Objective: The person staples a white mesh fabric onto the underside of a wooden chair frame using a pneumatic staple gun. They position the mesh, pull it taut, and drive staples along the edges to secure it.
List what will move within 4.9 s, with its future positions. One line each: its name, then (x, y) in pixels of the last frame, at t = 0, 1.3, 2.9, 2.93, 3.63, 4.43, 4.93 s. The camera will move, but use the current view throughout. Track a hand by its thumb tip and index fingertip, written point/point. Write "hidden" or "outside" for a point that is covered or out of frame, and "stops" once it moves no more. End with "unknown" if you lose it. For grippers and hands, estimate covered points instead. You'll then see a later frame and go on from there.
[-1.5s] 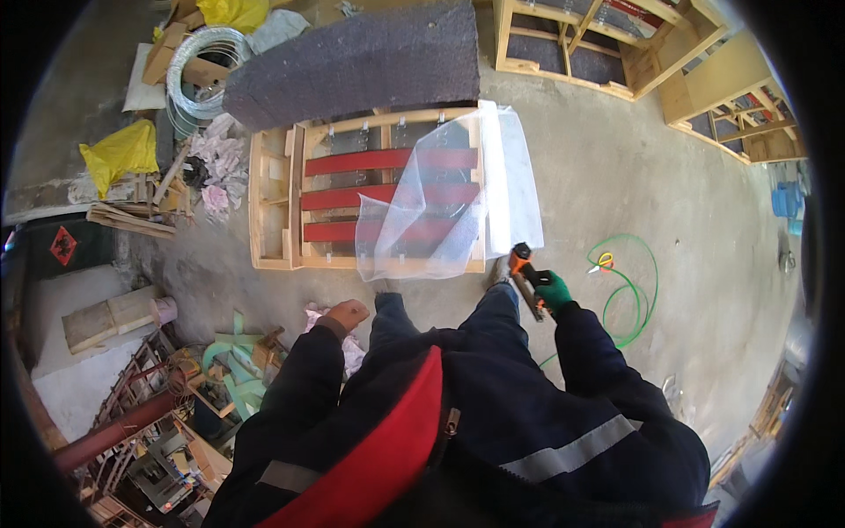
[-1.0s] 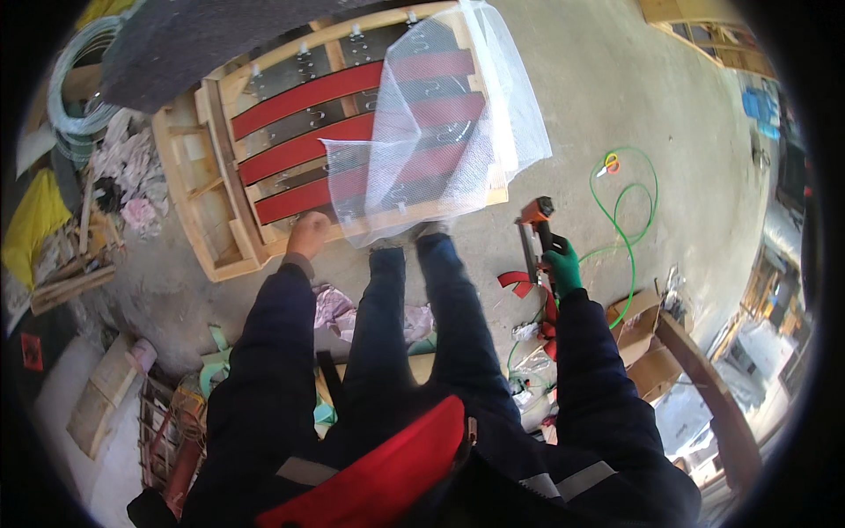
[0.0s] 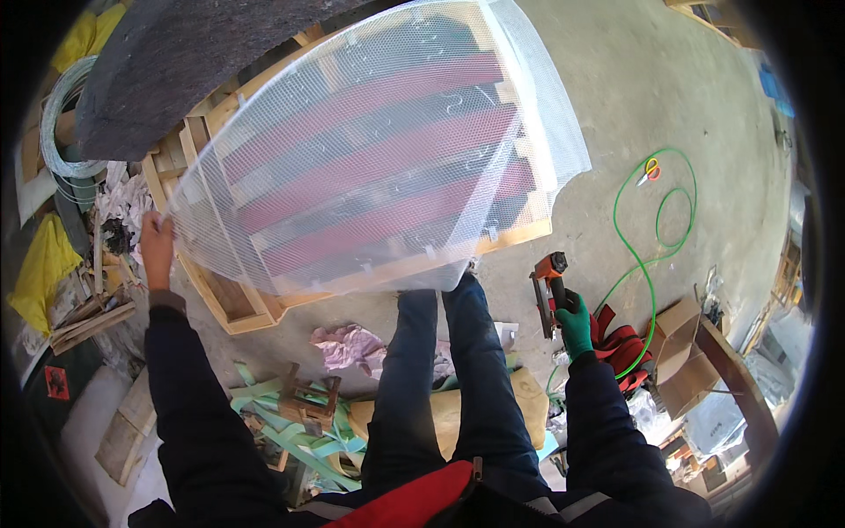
orange pneumatic staple gun: (552, 286) (585, 236) (594, 198) (594, 201) (584, 224) (514, 315) (500, 366)
white mesh fabric sheet: (389, 161) (396, 190) (370, 173) (367, 174) (384, 161) stops
left hand: (167, 219)/(162, 223) (316, 298)/(314, 295) (210, 299)/(213, 296) (214, 308)/(216, 305) (309, 335)/(298, 335) (233, 285)/(237, 283) (198, 302)/(201, 303)
right hand: (558, 313)/(561, 292) (577, 237)/(576, 239) (587, 210)/(588, 213) (587, 214)/(589, 217) (575, 230)/(578, 236) (505, 346)/(507, 334) (493, 385)/(498, 380)

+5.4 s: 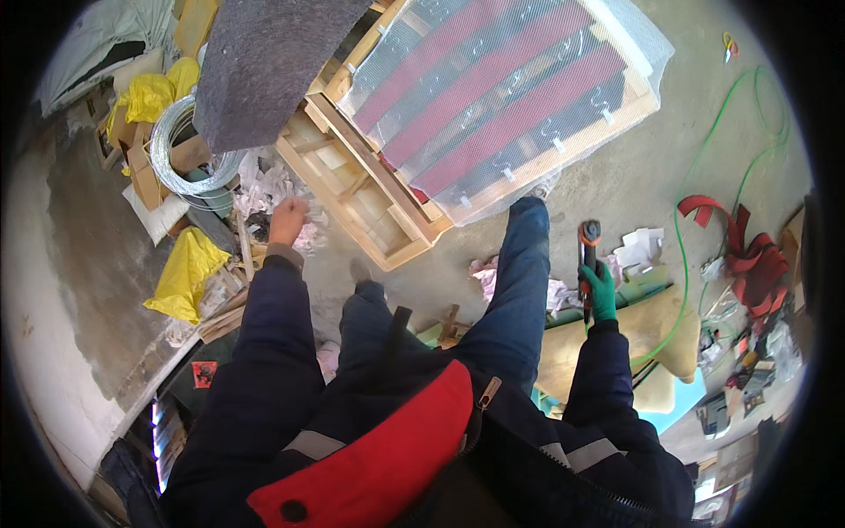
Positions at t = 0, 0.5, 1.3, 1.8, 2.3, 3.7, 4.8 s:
orange pneumatic staple gun: (588, 261) (436, 228) (405, 255) stops
white mesh fabric sheet: (502, 90) (502, 90) (502, 90) (483, 108) (478, 105) (472, 92) (447, 110)
left hand: (304, 204)/(306, 205) (323, 177)/(326, 177) (341, 178)/(342, 177) (348, 99)/(340, 92) (323, 97)/(321, 99) (319, 89)/(317, 86) (341, 105)/(339, 98)
right hand: (582, 270)/(584, 264) (447, 244)/(435, 232) (399, 254)/(394, 250) (506, 230)/(510, 231) (491, 227)/(491, 226) (548, 176)/(556, 173) (397, 273)/(395, 264)

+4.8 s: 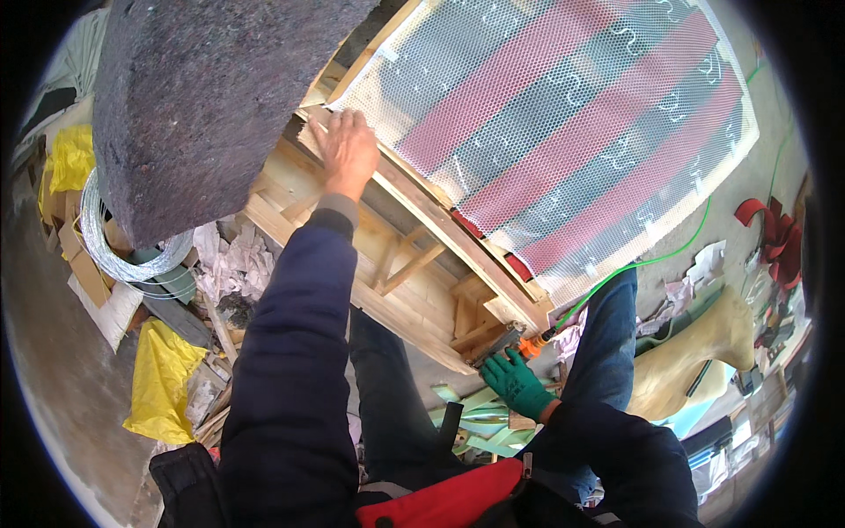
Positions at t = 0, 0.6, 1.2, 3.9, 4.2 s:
orange pneumatic staple gun: (504, 347) (511, 351) (510, 353) (523, 142) (662, 243)
white mesh fabric sheet: (561, 132) (576, 193) (552, 132) (500, 62) (500, 62)
left hand: (363, 125)/(358, 112) (381, 127)/(366, 100) (388, 138)/(369, 116) unknown
right hand: (497, 383)/(487, 370) (501, 400)/(494, 386) (517, 367)/(514, 363) (500, 165)/(506, 162) (656, 272)/(650, 249)

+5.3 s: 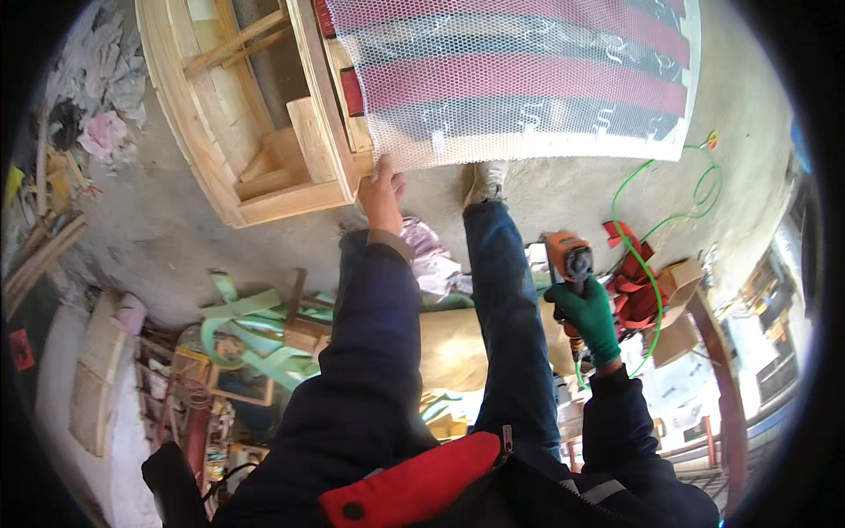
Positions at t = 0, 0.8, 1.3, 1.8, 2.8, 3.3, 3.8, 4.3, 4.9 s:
orange pneumatic staple gun: (569, 273) (562, 264) (566, 236) (583, 253) (675, 319) (782, 245) (767, 102) (699, 24) (712, 34)
white mesh fabric sheet: (515, 59) (512, 23) (509, 24) (511, 26) (533, 10) (533, 10) (533, 10) (553, 48) (542, 45)
left hand: (385, 163)/(389, 167) (382, 219)/(386, 221) (409, 226)/(416, 218) (411, 202)/(415, 209) (393, 250)/(394, 248) (541, 255)/(533, 246) (660, 192)/(656, 193) (655, 161)/(641, 165) (644, 163)/(644, 170)
right hand: (558, 293)/(557, 295) (549, 285)/(555, 268) (556, 255)/(561, 247) (571, 266)/(572, 254) (653, 319)/(656, 300) (758, 240)/(755, 213) (748, 118)/(743, 87) (688, 38)/(682, 19) unknown

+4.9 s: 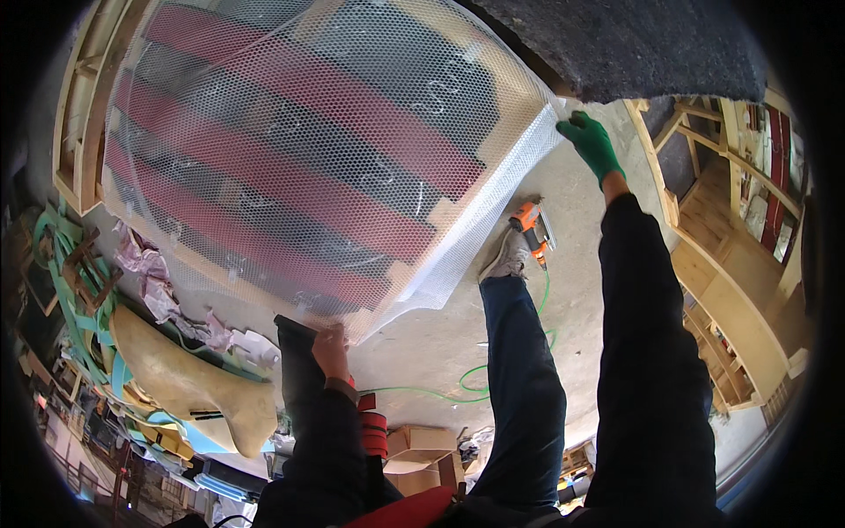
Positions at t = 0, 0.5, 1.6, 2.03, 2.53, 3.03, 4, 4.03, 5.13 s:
left hand: (339, 327)/(338, 334) (337, 366)/(334, 366) (342, 365)/(346, 346) (341, 370)/(350, 342) (270, 250)/(287, 233) (261, 209)/(265, 199) (327, 347)/(340, 348) (328, 348)/(340, 349) (341, 353)/(346, 356)
right hand: (560, 124)/(566, 123) (626, 160)/(617, 140) (476, 208)/(486, 238) (406, 226)/(420, 247) (426, 247)/(427, 257) (419, 243)/(421, 253) (547, 133)/(560, 128) (545, 119)/(559, 116) (578, 122)/(571, 112)

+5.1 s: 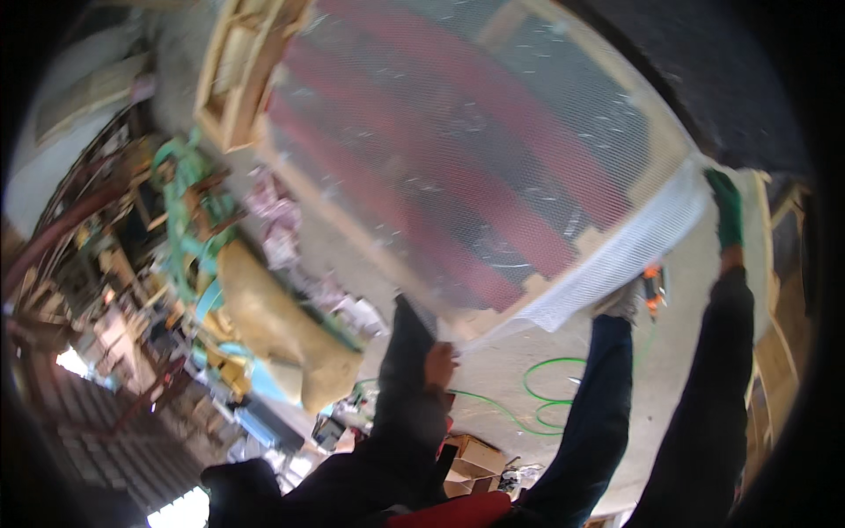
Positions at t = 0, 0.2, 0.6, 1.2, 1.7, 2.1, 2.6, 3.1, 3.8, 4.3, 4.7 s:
orange pneumatic staple gun: (655, 285) (655, 285) (655, 285) (655, 285) (655, 285) (655, 285) (655, 285) (652, 276) (716, 218) (709, 196) (709, 234)
white mesh fabric sheet: (475, 165) (473, 162) (469, 168) (482, 161) (486, 165) (491, 162) (521, 164) (519, 166) (518, 161) (511, 164) (491, 166)
left hand: (449, 345)/(453, 349) (453, 334)/(456, 339) (441, 330)/(441, 330) (398, 302)/(398, 304) (393, 303)/(393, 304) (542, 227)/(539, 206) (651, 191)/(675, 160) (648, 200)/(671, 169) (650, 220)/(665, 185) (650, 234)/(662, 201) (594, 300)/(603, 277)
right hand: (712, 181)/(707, 170) (709, 178)/(705, 172) (701, 176)/(699, 172) (688, 176)/(691, 180) (687, 183)/(692, 187) (680, 186)/(684, 186) (690, 221)/(704, 213) (640, 283)/(647, 282) (704, 223)/(697, 217) (695, 187)/(693, 188) (697, 228)/(696, 233)

